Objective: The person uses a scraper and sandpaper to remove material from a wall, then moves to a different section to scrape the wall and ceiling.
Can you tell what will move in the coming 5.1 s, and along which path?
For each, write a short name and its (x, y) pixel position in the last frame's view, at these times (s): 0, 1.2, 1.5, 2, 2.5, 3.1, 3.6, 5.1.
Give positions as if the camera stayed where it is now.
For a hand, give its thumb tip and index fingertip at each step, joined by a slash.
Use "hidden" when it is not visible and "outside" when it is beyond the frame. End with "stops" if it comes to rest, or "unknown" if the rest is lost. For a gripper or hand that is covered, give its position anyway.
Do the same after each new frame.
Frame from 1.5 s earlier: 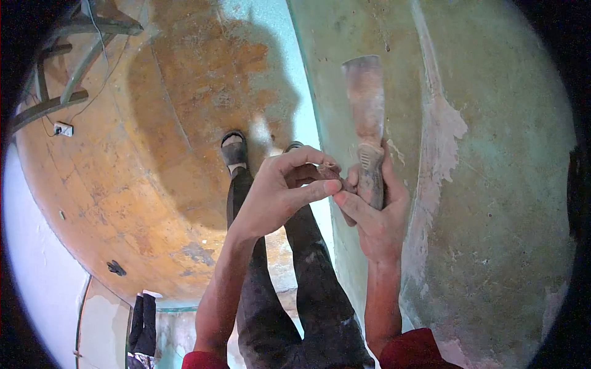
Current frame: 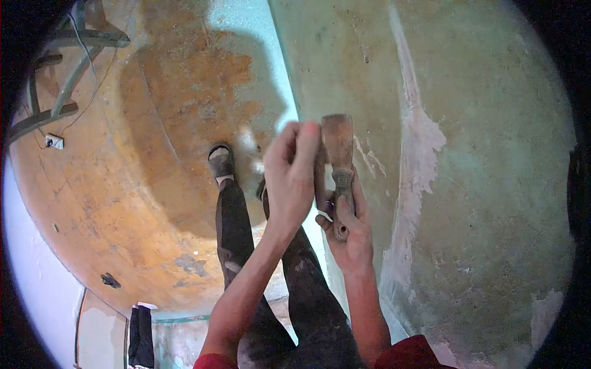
rusty metal scraper: (342, 173) (334, 186) (339, 218) (327, 224) (326, 238) (321, 240) (322, 250) (322, 251)
folded reddish-brown sandpaper: (320, 175) (400, 104) hidden hidden hidden hidden (417, 103) hidden
left hand: (308, 125)/(315, 141) (406, 88)/(405, 80) (400, 66)/(400, 58) (390, 30)/(386, 17) (395, 45)/(395, 37) (396, 39)/(392, 25) (401, 66)/(403, 57) (400, 52)/(405, 42)
right hand: (339, 199)/(345, 169) (329, 225)/(339, 207) (328, 222)/(338, 203) (320, 235)/(329, 219) (318, 253)/(328, 236) (314, 251)/(323, 235) (310, 256)/(321, 234) (313, 263)/(324, 235)

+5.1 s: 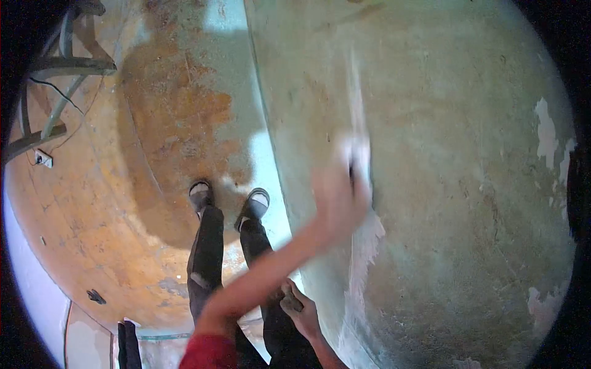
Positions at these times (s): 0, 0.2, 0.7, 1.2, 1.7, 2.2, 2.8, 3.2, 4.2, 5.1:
rusty metal scraper: (288, 292) (284, 280) (284, 280) (281, 289) (276, 278) (285, 292) (322, 310) outside hidden hidden
folded reddish-brown sandpaper: hidden hidden (335, 37) (346, 138) (347, 221) (222, 313) (172, 341) outside hidden hidden
left hand: (354, 151)/(361, 140) (348, 84)/(348, 83) (337, 16)/(343, 19) (348, 127)/(348, 119) (350, 199)/(352, 197) (318, 28)/(318, 34) (169, 337)/(162, 335) (146, 340)/(142, 333) unknown
right hand: (281, 302)/(290, 279) (279, 296)/(289, 274) (279, 298)/(288, 278) (278, 304)/(285, 284) (276, 304)/(284, 284) (282, 312)/(290, 290) (321, 319)/(318, 307) outside unknown

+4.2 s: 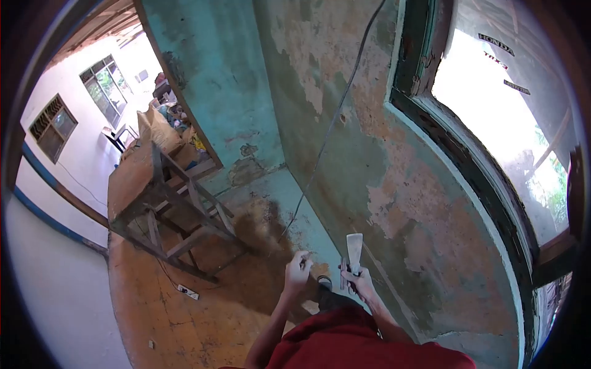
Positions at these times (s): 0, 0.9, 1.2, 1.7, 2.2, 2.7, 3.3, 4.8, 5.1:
rusty metal scraper: (355, 261) (348, 197) (350, 214) (339, 231) (338, 245) (326, 230) (342, 234) hidden hidden
folded reddish-brown sandpaper: (343, 274) (341, 213) (350, 224) (337, 239) (328, 241) (314, 226) (327, 236) (348, 228) (348, 226)
left hand: (310, 260)/(307, 254) (330, 221)/(329, 218) (322, 224)/(320, 222) (272, 206)/(272, 206) (292, 191)/(290, 192) (316, 204)/(312, 206) (340, 242)/(338, 245) (301, 208)/(302, 209) (302, 206)/(302, 205)
right hand: (343, 272)/(341, 270) (343, 204)/(343, 207) (348, 225)/(350, 226) (332, 236)/(337, 241) (325, 245)/(329, 249) (315, 229)/(326, 235) (327, 233)/(335, 239) (352, 233)/(356, 238) (349, 232)/(354, 235)

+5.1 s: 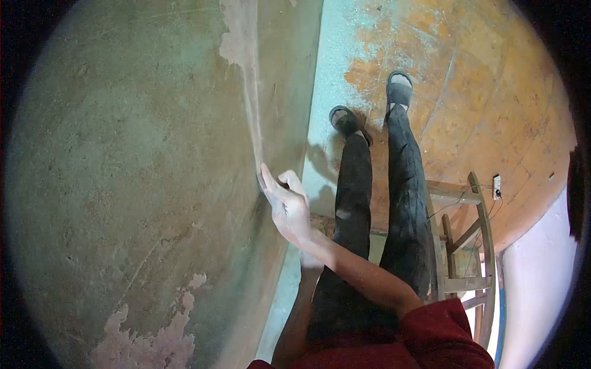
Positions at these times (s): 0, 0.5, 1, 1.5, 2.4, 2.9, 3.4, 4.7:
rusty metal scraper: hidden (312, 238) (321, 247) (324, 244) (322, 246) (319, 244) (319, 247) hidden
folded reddish-brown sandpaper: (264, 186) (280, 172) (301, 165) (262, 140) (262, 165) (252, 93) (260, 185) (260, 189)
right hand: (270, 164)/(262, 145) (293, 181)/(279, 163) (303, 172)/(299, 154) (264, 156)/(264, 129) (264, 167)/(262, 143) (269, 126)/(259, 95) (269, 164)/(267, 136) (265, 168)/(262, 172)

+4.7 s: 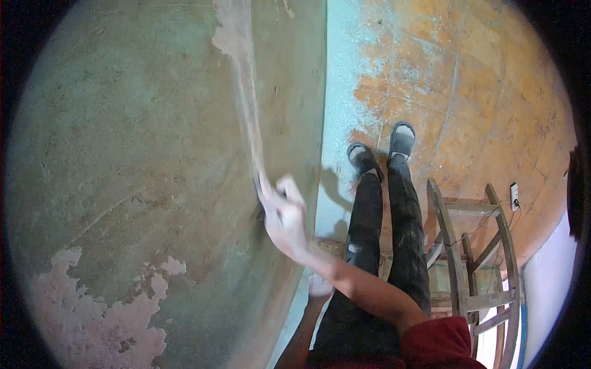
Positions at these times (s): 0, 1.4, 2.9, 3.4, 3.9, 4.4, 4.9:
folded reddish-brown sandpaper: (260, 191) (263, 181) (261, 160) (258, 152) (263, 196) (262, 192) (254, 128)
right hand: (265, 168)/(263, 174) (271, 195)/(267, 167) (272, 182)/(266, 157) (271, 184)/(263, 158) (274, 195)/(264, 171) (272, 184)/(263, 164) (268, 156)/(257, 135)

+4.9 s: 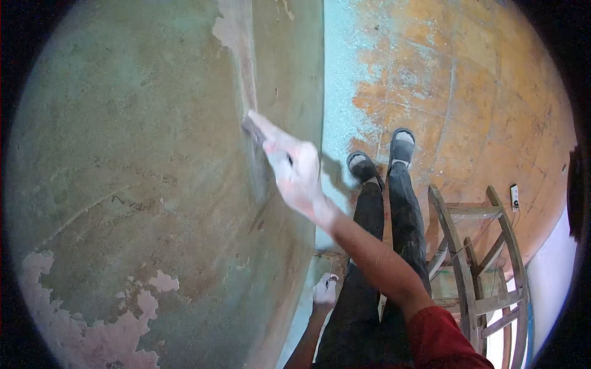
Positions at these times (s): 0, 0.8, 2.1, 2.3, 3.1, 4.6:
folded reddish-brown sandpaper: (254, 131) (264, 196) (263, 166) (265, 151) (259, 167) hidden
left hand: (336, 279)/(334, 276) (329, 278)/(330, 275) (333, 276)/(335, 274) (334, 282)/(333, 283) (331, 288)/(332, 285) (352, 250)/(342, 237)
right hand: (269, 161)/(257, 138) (272, 184)/(263, 165) (276, 169)/(261, 149) (280, 178)/(264, 156) (274, 176)/(262, 151) (526, 214)/(522, 224)

